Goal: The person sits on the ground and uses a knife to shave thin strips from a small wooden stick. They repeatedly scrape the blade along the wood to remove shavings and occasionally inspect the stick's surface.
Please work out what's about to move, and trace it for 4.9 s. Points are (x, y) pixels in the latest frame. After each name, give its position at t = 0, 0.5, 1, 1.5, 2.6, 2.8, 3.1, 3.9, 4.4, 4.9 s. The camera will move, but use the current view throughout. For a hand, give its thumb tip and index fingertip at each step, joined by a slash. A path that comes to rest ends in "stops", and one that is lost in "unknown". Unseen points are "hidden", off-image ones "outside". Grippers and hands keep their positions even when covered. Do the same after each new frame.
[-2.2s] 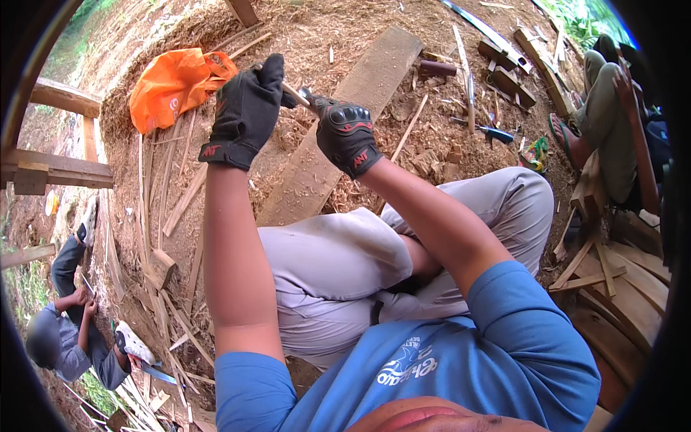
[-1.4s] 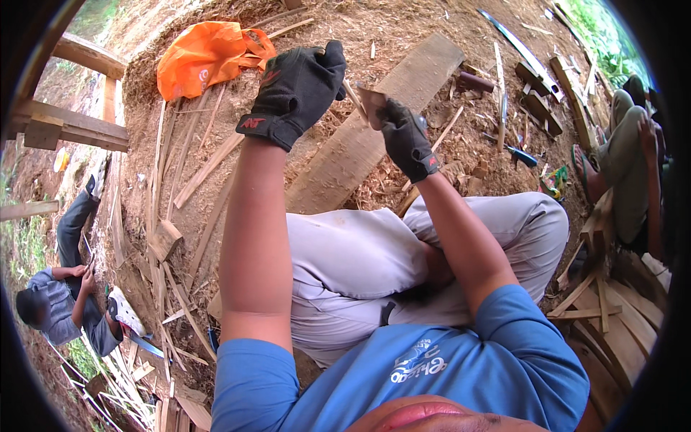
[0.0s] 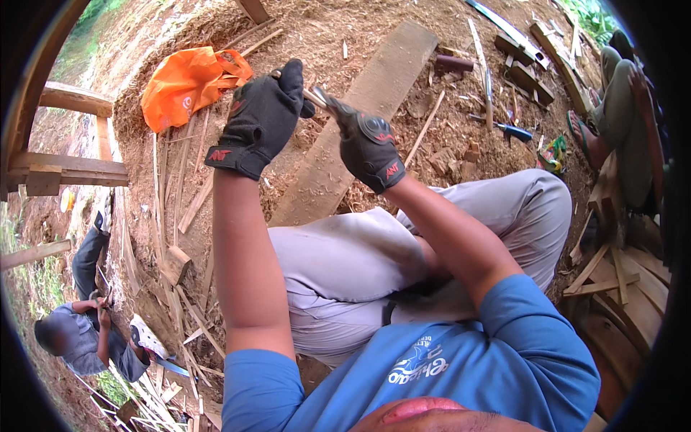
thin wooden stick: (311, 96) (306, 95) hidden hidden (323, 131) (326, 133) (326, 134) (320, 129) (329, 123) (332, 123)
brown sandpaper piece: (323, 96) (314, 96) hidden hidden (355, 105) (355, 105) (354, 106) (353, 109) (363, 105) (361, 101)
left hand: (299, 64)/(296, 102) (304, 64)/(293, 107) (288, 63)/(289, 106) (302, 66)/(302, 95) (316, 58)/(316, 71) (319, 64)/(319, 73) (321, 65)/(321, 73) (307, 64)/(310, 76) (322, 51)/(325, 67) (322, 54)/(322, 70)
right hand: (348, 125)/(328, 95) (336, 115)/(315, 96) (319, 111)/(298, 92) (330, 108)/(309, 78) (349, 109)/(343, 98) (341, 95)/(330, 79) (339, 102)/(333, 92) (357, 118)/(352, 108) (361, 107)/(358, 97) (358, 106)/(354, 95)

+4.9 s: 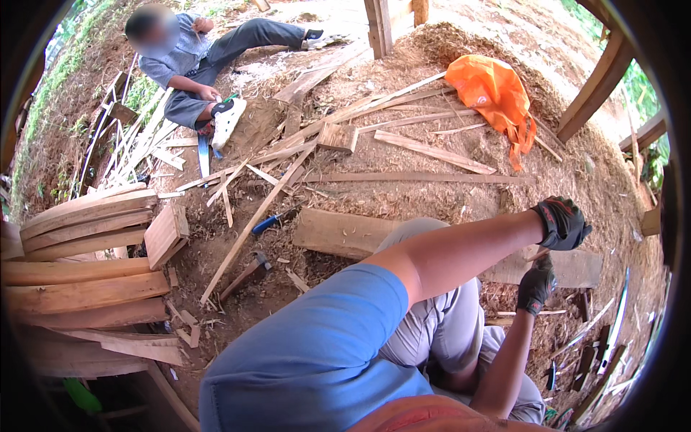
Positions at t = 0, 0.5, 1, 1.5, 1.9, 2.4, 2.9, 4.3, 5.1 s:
thin wooden stick: (539, 254) (536, 254) (533, 256) (533, 253) (533, 254) (533, 254) (535, 254) (555, 228) (556, 231)
brown sandpaper piece: (543, 259) (543, 258) hidden hidden hidden hidden hidden (553, 235) (559, 229)
left hand: (583, 230)/(569, 231) (581, 231)/(565, 232) (580, 234)/(565, 233) (579, 232)/(564, 232) (578, 233)/(563, 232) (578, 230)/(565, 229) (580, 232)/(567, 232) (576, 214)/(544, 218) (580, 221)/(547, 218)
right hand: (540, 259)/(545, 251) (539, 259)/(543, 249) (547, 250)/(548, 245) (551, 248)/(553, 239) (545, 253)/(549, 248) (553, 244)/(553, 238) (558, 245)/(561, 235) (548, 250)/(557, 231) (548, 245)/(558, 223)

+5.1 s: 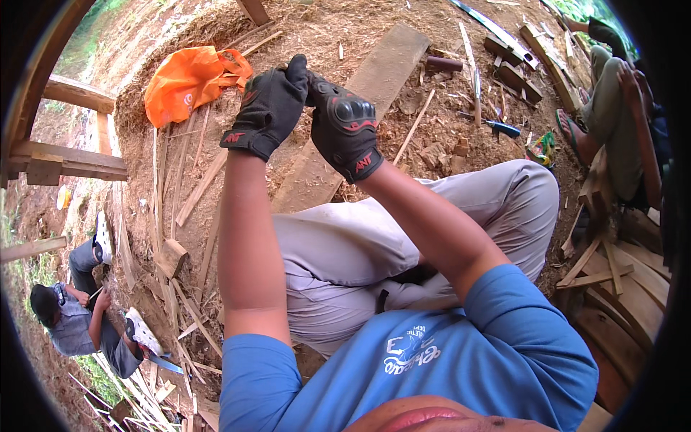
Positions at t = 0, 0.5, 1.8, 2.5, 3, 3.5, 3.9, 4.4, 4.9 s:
thin wooden stick: (310, 88) (312, 88) (309, 99) (294, 94) (326, 94) (333, 91) (345, 58) (352, 52) (353, 54)
brown sandpaper piece: (311, 81) (319, 86) (438, 78) (430, 86) (418, 88) (413, 93) (429, 79) stops
left hand: (305, 54)/(294, 92) (304, 56)/(301, 97) (328, 93)/(310, 115) (325, 81)/(331, 106) (349, 81)/(362, 111) (361, 78)/(374, 111) (218, 55)/(276, 58) (245, 51)/(249, 37) (267, 53)/(267, 35)
right hand: (324, 102)/(304, 79) (336, 110)/(323, 86) (451, 81)/(444, 75) (446, 86)/(432, 78) (432, 79)/(424, 82) (421, 87)/(410, 84) (436, 73)/(426, 71) (441, 71)/(431, 66) (443, 71)/(431, 65)

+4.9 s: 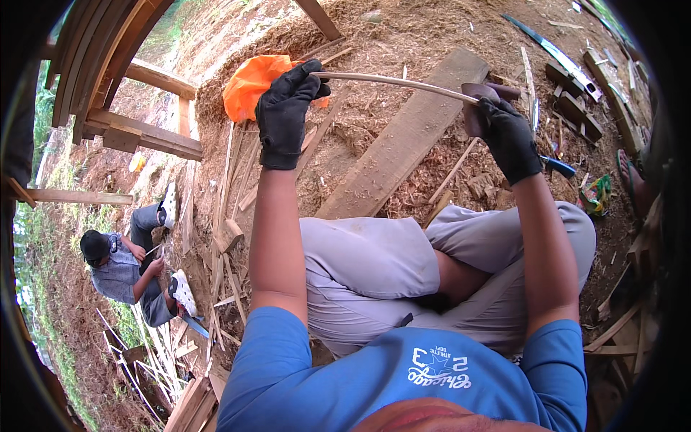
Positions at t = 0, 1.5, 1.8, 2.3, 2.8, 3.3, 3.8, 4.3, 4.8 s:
thin wooden stick: (394, 81) (359, 92) (371, 91) (371, 77) (372, 80) (373, 83) (367, 84) (367, 89) (368, 95)
brown sandpaper piece: (476, 107) (436, 124) (383, 83) (375, 78) (375, 68) (387, 88) (375, 84) (369, 71) (387, 98)
left hand: (313, 80)/(314, 64) (342, 62)/(338, 58) (353, 60)/(352, 52) (356, 61)/(355, 53) (365, 59)/(358, 62) (363, 56)/(361, 67) (359, 62)/(355, 60) (362, 63)/(354, 72) (353, 65)/(351, 74)
right hand: (487, 100)/(478, 92) (442, 121)/(441, 116) (384, 81)/(385, 86) (387, 97)/(373, 84) (384, 95)/(373, 79) (391, 105)/(385, 92) (384, 104)/(373, 88) (376, 101)/(362, 80) (391, 115)/(388, 106)

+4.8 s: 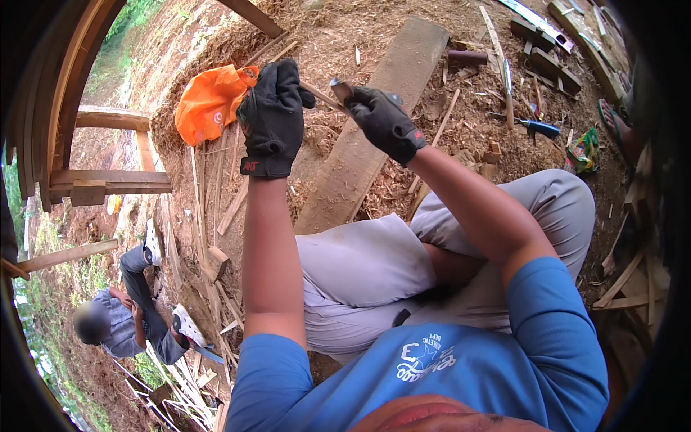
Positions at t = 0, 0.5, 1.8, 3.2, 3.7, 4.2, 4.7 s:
thin wooden stick: (317, 94) (309, 94) (311, 91) hidden hidden (317, 105) (325, 107)
brown sandpaper piece: (342, 90) (325, 85) (322, 92) hidden hidden (398, 67) (356, 116)
left hand: (293, 64)/(294, 74) (286, 64)/(292, 87) (292, 67)/(295, 80) (326, 58)/(312, 43) (333, 63)/(319, 43) (278, 83)/(280, 101) (292, 88)/(288, 100)
right hand: (350, 107)/(345, 97) (333, 99)/(327, 83) (347, 112)/(318, 87) (328, 95)/(320, 89) (403, 112)/(387, 86) (415, 87)/(400, 68) (373, 135)/(346, 111)

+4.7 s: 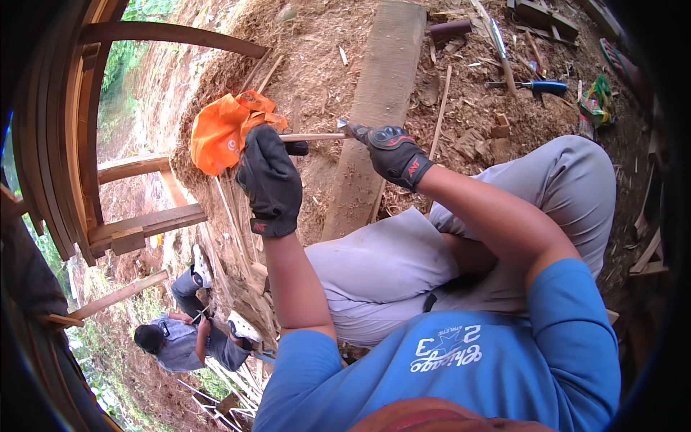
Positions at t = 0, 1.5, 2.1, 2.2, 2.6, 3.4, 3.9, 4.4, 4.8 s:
thin wooden stick: (308, 137) hidden (296, 142) (295, 142) (294, 142) (313, 136) (301, 130) (289, 139) (302, 139)
brown sandpaper piece: (347, 127) (284, 136) (306, 128) (287, 135) (301, 130) (355, 124) (331, 120) (303, 126) (329, 124)
left hand: (269, 132)/(273, 139) (280, 141)/(278, 145) (277, 137)/(277, 142) (276, 141)/(274, 145) (277, 139)/(277, 141) (284, 120)/(291, 121) (289, 127)/(281, 126) (268, 132)/(279, 131) (267, 123)/(284, 128)
right hand: (368, 141)/(336, 126) (321, 153)/(293, 133) (333, 149)/(311, 128) (325, 154)/(299, 134) (331, 150)/(306, 129) (379, 135)/(349, 119) (354, 136)/(318, 117) (331, 144)/(297, 130) (358, 142)/(325, 124)

